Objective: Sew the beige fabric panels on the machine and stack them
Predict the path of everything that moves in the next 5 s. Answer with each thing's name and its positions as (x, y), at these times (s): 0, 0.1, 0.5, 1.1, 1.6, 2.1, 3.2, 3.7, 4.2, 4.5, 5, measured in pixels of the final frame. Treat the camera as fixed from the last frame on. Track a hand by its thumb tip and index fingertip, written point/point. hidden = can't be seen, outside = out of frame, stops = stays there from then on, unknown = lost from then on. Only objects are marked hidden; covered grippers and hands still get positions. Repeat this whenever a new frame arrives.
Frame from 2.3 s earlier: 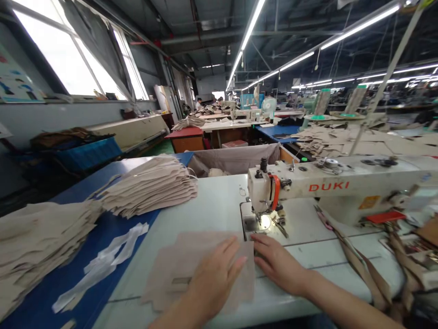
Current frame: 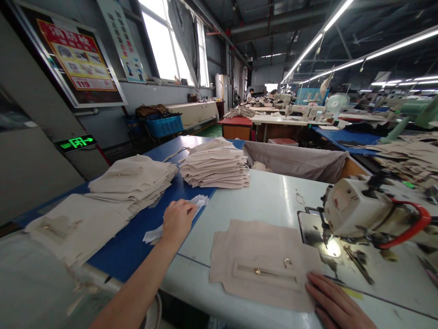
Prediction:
beige zippered fabric panel: (264, 263) (264, 263) (264, 263) (264, 263) (266, 253) (268, 252) (266, 254) (274, 242) (278, 234) stops
white label strip: hidden hidden (191, 210) (304, 255) (313, 260) (316, 262) (318, 259) (308, 241) (309, 233) (309, 232) (307, 227)
left hand: (195, 207)/(197, 210) (194, 208)/(196, 211) (190, 206)/(192, 207) (297, 254)/(297, 256) (303, 259)/(310, 265) (307, 259)/(312, 266) (314, 268)/(316, 266) (323, 259)/(325, 251) (325, 250)/(329, 244) (325, 250)/(329, 244) (320, 241)/(321, 237)

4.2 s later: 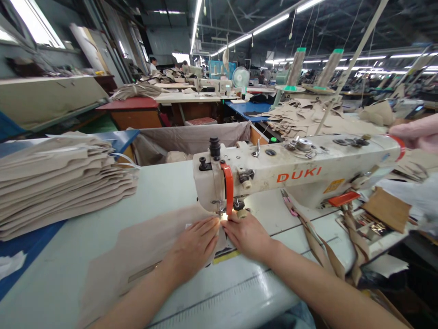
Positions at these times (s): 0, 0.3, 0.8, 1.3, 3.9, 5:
beige zippered fabric panel: (151, 259) (152, 258) (154, 253) (121, 306) hidden hidden
white label strip: (204, 225) (204, 224) (204, 218) (176, 246) hidden hidden
left hand: (217, 235)/(224, 225) (216, 235)/(224, 224) (215, 227)/(221, 219) (195, 267)/(206, 241) unknown
right hand: (225, 229)/(224, 231) (225, 229)/(225, 232) (225, 230)/(226, 233) (227, 235)/(224, 237) (222, 254)/(212, 253) (147, 259)/(137, 259)

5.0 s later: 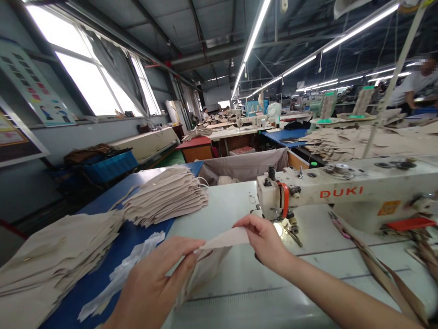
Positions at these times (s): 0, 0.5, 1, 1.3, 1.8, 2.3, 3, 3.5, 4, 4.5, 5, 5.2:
beige zippered fabric panel: (209, 260) (208, 269) (224, 269) (220, 269) (226, 269) stops
white label strip: hidden hidden hidden hidden hidden hidden hidden (144, 248) (131, 249) (226, 259) (239, 255) (243, 248)
left hand: (199, 251)/(206, 251) (204, 258)/(209, 265) (258, 280)/(264, 265) (257, 270)/(259, 250) (188, 261)/(194, 248) (145, 253)/(149, 256) (143, 253)/(149, 256) (135, 256)/(144, 250) (128, 246)/(133, 242) (221, 265)/(223, 264) (241, 254)/(244, 256) (239, 249)/(240, 253)
right hand: (239, 232)/(233, 232) (230, 238)/(222, 245) (272, 252)/(265, 259) (282, 253)/(265, 246) (277, 282)/(266, 271) (276, 282)/(266, 272) (276, 282)/(267, 271) (276, 282)/(266, 271) (276, 280)/(267, 270) (221, 259)/(230, 255) (240, 250)/(242, 256) (253, 250)/(249, 248)

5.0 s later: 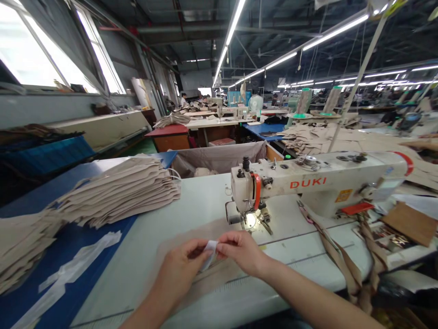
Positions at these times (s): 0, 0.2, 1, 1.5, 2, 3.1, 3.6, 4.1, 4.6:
beige zippered fabric panel: (195, 260) (195, 260) (187, 265) (189, 263) (188, 263) (187, 265) (188, 265) (195, 253) (196, 246)
white label strip: (209, 252) (214, 244) (234, 239) (221, 236) (222, 243) (224, 243) (226, 242) (229, 229) (230, 224)
left hand: (211, 251)/(214, 252) (209, 245)/(210, 250) (231, 237)/(236, 242) (235, 241)/(240, 245) (234, 245)/(240, 247) (235, 243)/(241, 244) (233, 248)/(241, 244) (235, 236)/(244, 233) (237, 232)/(246, 228)
right hand: (211, 246)/(212, 252) (225, 245)/(220, 244) (243, 280)/(235, 254) (250, 278)/(239, 259) (250, 279)/(239, 258) (248, 245)/(243, 243) (248, 247)/(244, 244) (250, 234)/(247, 233) (250, 229)/(249, 232)

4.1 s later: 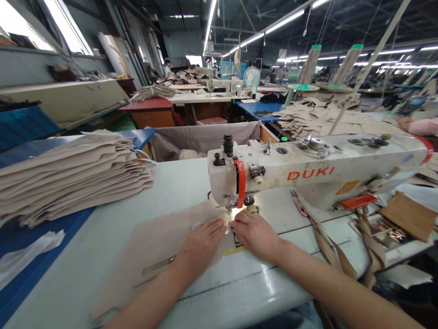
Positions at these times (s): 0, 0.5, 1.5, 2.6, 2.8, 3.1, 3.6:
beige zippered fabric panel: (163, 256) (166, 247) (170, 242) (160, 254) (160, 254) (160, 254) (151, 254)
white label strip: (209, 225) (210, 219) (212, 214) (198, 240) (197, 235) (199, 234) (212, 229)
white label strip: hidden hidden hidden (156, 275) (164, 280) (167, 257) hidden
left hand: (216, 234)/(227, 228) (218, 229)/(229, 223) (219, 219)/(228, 216) (154, 286)/(165, 260) (159, 287)/(168, 270) (157, 266)/(176, 255) (202, 231)/(206, 232)
right hand: (233, 230)/(230, 229) (233, 224)/(233, 227) (233, 224)/(235, 228) (219, 255)/(212, 255) (216, 247)/(213, 244) (213, 244)/(211, 246) (215, 277)/(209, 270)

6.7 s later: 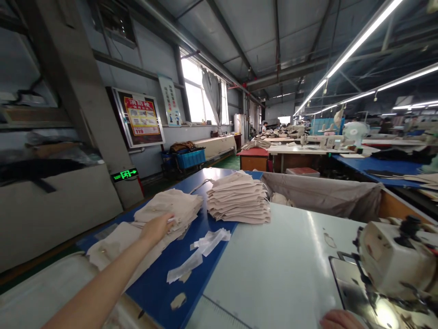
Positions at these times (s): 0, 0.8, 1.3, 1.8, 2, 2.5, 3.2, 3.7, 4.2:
beige zippered fabric panel: (166, 206) (168, 206) (215, 252) (281, 307) (300, 310) (290, 311) (306, 315) (296, 304) (298, 300)
white label strip: hidden (157, 198) (232, 210) outside outside (341, 328) outside (342, 321) (355, 315)
left hand: (172, 222)/(173, 221) (164, 197)/(164, 202) (243, 208)/(245, 207) outside (342, 313)/(339, 328) outside/(330, 283) outside (325, 311)/(343, 317) (338, 307)/(354, 315)

